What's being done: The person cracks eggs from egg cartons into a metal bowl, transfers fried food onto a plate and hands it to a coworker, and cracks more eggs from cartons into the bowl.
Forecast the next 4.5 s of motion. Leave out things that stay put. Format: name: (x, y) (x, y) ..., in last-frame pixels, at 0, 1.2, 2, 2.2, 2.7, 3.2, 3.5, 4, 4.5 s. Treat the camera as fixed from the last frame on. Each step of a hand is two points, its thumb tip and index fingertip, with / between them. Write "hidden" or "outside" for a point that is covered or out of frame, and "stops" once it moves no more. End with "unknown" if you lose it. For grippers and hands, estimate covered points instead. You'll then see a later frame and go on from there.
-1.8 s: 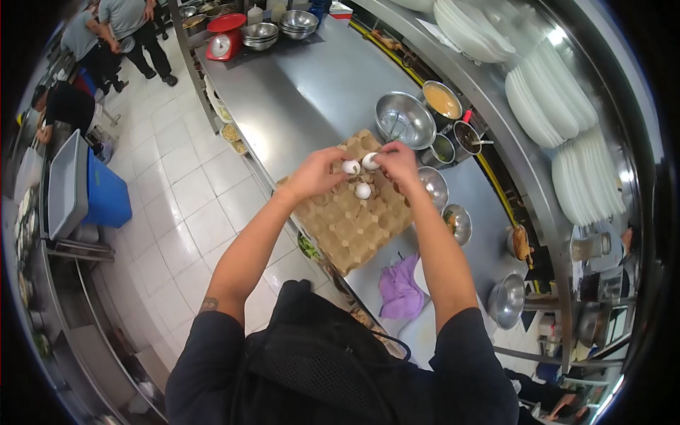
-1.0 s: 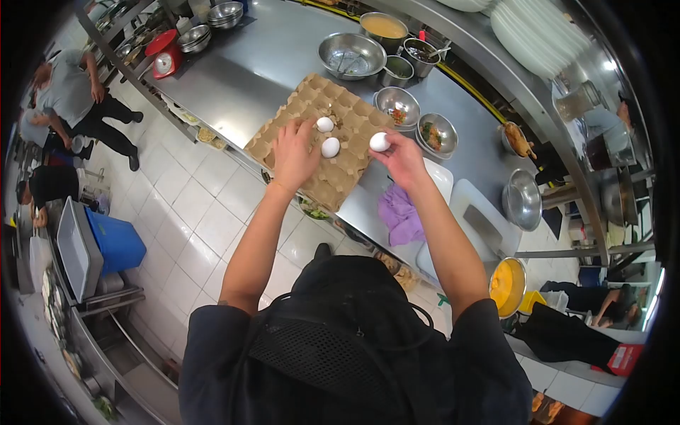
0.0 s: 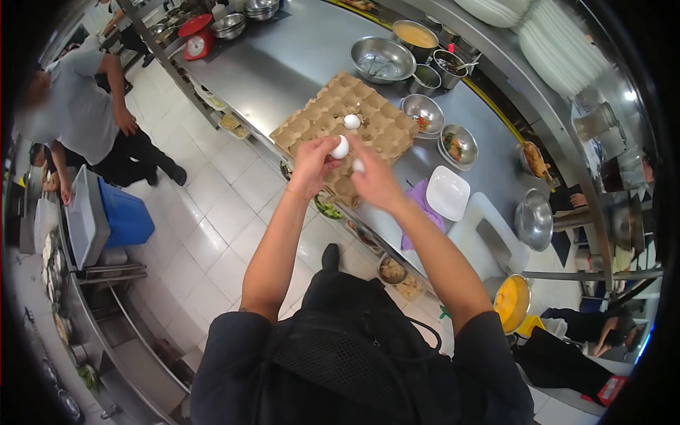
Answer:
white egg: (358, 165) (374, 169) (386, 157) (391, 160) (478, 249) (536, 337) (548, 344) (537, 322) (528, 313)
white egg: (339, 147) (353, 149) (376, 136) (380, 139) (444, 207) (526, 320) (531, 326) (534, 321) (533, 311)
left hand: (335, 136)/(340, 136) (350, 144)/(366, 132) (372, 146)/(372, 125) (376, 148)/(374, 126) (438, 206)/(450, 191) (520, 323)/(530, 309) (524, 328)/(534, 311) (526, 322)/(536, 307) (526, 305)/(529, 299)
right hand: (360, 171)/(353, 137) (354, 164)/(365, 138) (375, 148)/(387, 129) (381, 150)/(394, 132) (489, 254)/(488, 231) (540, 342)/(545, 330) (544, 347)/(554, 338) (542, 324)/(545, 313) (527, 308)/(528, 302)

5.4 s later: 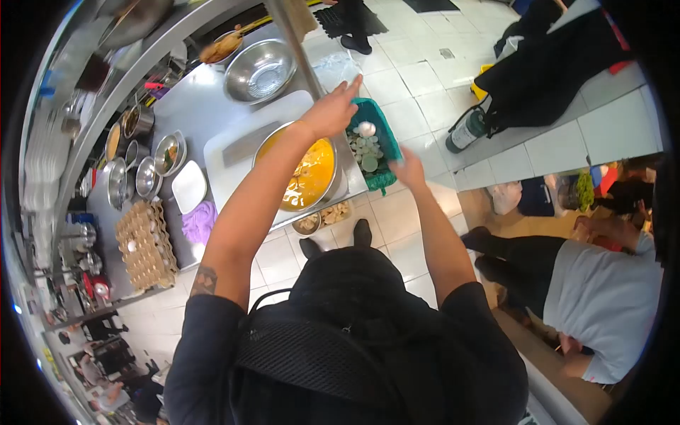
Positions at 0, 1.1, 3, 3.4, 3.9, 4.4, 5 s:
white egg: (132, 245) (132, 245) (132, 245) (132, 245) (128, 246) (126, 265) (133, 265)
left hand: (356, 102)/(358, 79) (160, 204)/(180, 176) (200, 233)/(200, 224) (139, 259)/(132, 252) (128, 250)/(124, 250) (135, 284)/(120, 280) (136, 297)/(132, 296)
right hand: (389, 160)/(397, 143) (322, 131)/(307, 133) (383, 251)/(382, 253) (199, 230)/(194, 226) (125, 255)/(122, 248) (146, 254)/(145, 246) (135, 260)/(131, 258)

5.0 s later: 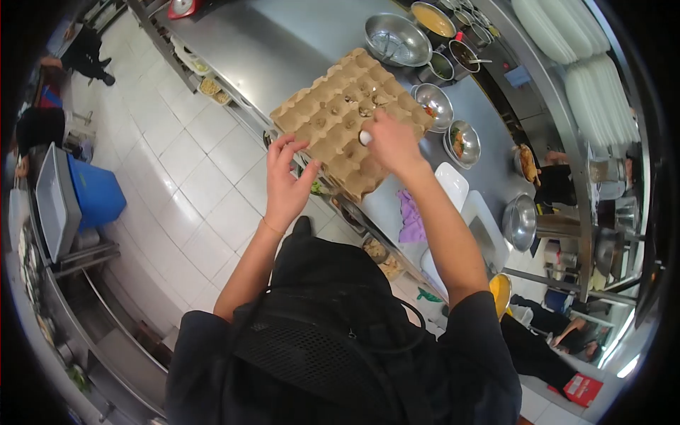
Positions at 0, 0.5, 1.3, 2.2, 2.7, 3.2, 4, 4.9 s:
white egg: (365, 137) (365, 138) (382, 143) (380, 173) (403, 178) (438, 255) (512, 310) (499, 303)
left hand: (316, 161)/(307, 143) (306, 169)/(298, 154) (384, 186)/(381, 143) (347, 198)/(339, 174) (342, 194)/(338, 174) (334, 201)/(335, 174) (513, 306)/(518, 293) (500, 301)/(497, 295)
right hand: (373, 141)/(369, 127) (377, 137)/(370, 128) (388, 147)/(389, 140) (381, 180)/(387, 162) (410, 185)/(410, 163) (441, 254)/(444, 243) (523, 307)/(517, 292) (500, 303)/(500, 297)

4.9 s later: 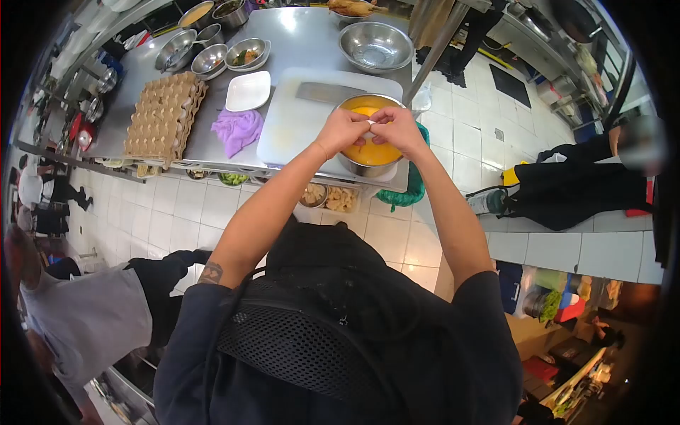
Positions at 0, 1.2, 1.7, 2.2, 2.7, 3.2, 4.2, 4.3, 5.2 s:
white egg: (370, 124) (445, 17) hidden hidden hidden hidden hidden hidden hidden
brown cardboard egg tray: (161, 117) (161, 117) (161, 117) (161, 117) (158, 117) (111, 112) (120, 121) stops
white egg: hidden hidden hidden hidden hidden (146, 126) (159, 128) (170, 125) (372, 109)
white egg: hidden hidden hidden hidden hidden (143, 137) hidden hidden (350, 113)
white egg: hidden hidden hidden hidden hidden (155, 125) (175, 128) (177, 127) (408, 111)
white egg: hidden hidden hidden hidden hidden (152, 138) hidden hidden (382, 120)
left hand: (368, 121)/(371, 120) (425, 17)/(467, 0) (434, 136)/(454, 128) (430, 121)/(462, 104) (163, 141)/(157, 136) (117, 126)/(112, 123) (153, 127)/(156, 118) (159, 131)/(163, 119) (368, 116)/(374, 95)
right hand: (372, 123)/(371, 118) (464, 27)/(458, 3) (393, 235)/(412, 224) (371, 264)/(372, 261) (198, 161)/(198, 158) (165, 135)/(165, 127) (171, 133)/(171, 120) (172, 132)/(173, 117) (380, 103)/(404, 84)

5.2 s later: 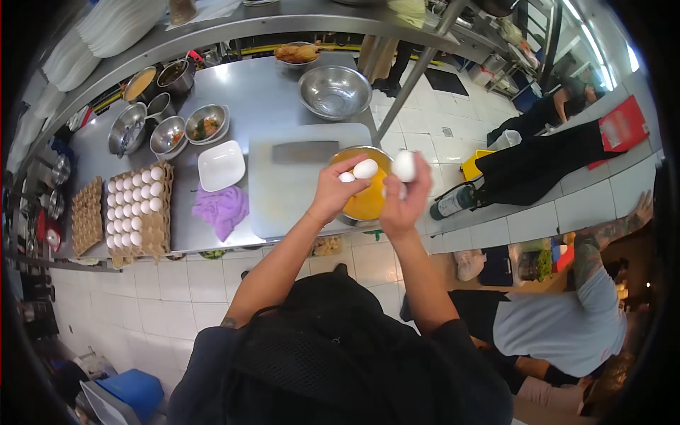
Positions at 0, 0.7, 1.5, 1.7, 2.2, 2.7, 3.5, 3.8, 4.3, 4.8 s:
white egg: (365, 168) (363, 170) (357, 153) (385, 123) (372, 155) (364, 175) (346, 163) (345, 170) (371, 126) (360, 135)
white egg: (346, 176) (350, 179) (343, 164) (375, 148) (363, 179) (354, 186) hidden hidden (369, 152) (364, 158)
white egg: (404, 166) (381, 155) (359, 165) (380, 142) (396, 174) hidden hidden hidden hidden hidden
white egg: (402, 191) (391, 187) (391, 191) (408, 178) (411, 209) (453, 183) (373, 174) (358, 172) (394, 148) hidden
left hand: (368, 178)/(365, 154) (370, 176)/(363, 156) (365, 169)/(364, 141) (392, 156)/(402, 126) (379, 159)/(373, 137) (372, 182)/(367, 160) (349, 163)/(343, 149) (360, 171)/(357, 159) (386, 155)/(393, 138) (389, 160)/(386, 134)
right hand: (388, 171)/(405, 148) (388, 160)/(389, 141) (378, 160)/(371, 162) (392, 153)/(388, 140) (408, 190)/(408, 189) (430, 178)/(446, 161) (376, 166)/(370, 156) (363, 163)/(363, 161) (390, 150)/(390, 133) (415, 191)/(427, 175)

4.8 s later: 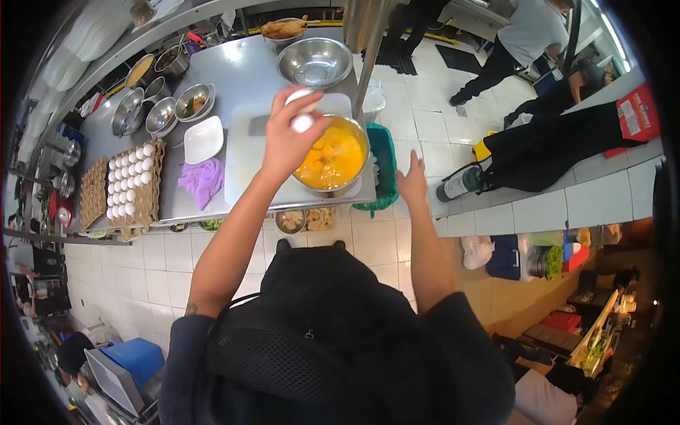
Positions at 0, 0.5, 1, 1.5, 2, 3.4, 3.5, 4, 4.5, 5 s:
white egg: (300, 99) (305, 115) (312, 127) (318, 139) (323, 130) hidden hidden hidden hidden hidden
white egg: (302, 122) (394, 158) (320, 141) (338, 154) (349, 131) (362, 142) (350, 133) (327, 136) (335, 102) (457, 33)
left hand: (330, 123)/(325, 95) (311, 98)/(318, 94) (340, 157)/(327, 137) (317, 139)/(317, 125) (319, 134)/(329, 119) (311, 133)/(309, 112) (333, 137)/(335, 112) (326, 135)/(334, 122) (318, 106)/(333, 88) (417, 46)/(456, 21)
right hand: (398, 165)/(413, 147) (410, 145)/(394, 141) (335, 144)/(346, 118) (326, 142)/(329, 134) (333, 131)/(334, 121) (357, 141)/(356, 130) (360, 118)/(352, 121) (324, 115)/(329, 127) (324, 99)/(334, 89) (425, 33)/(447, 17)

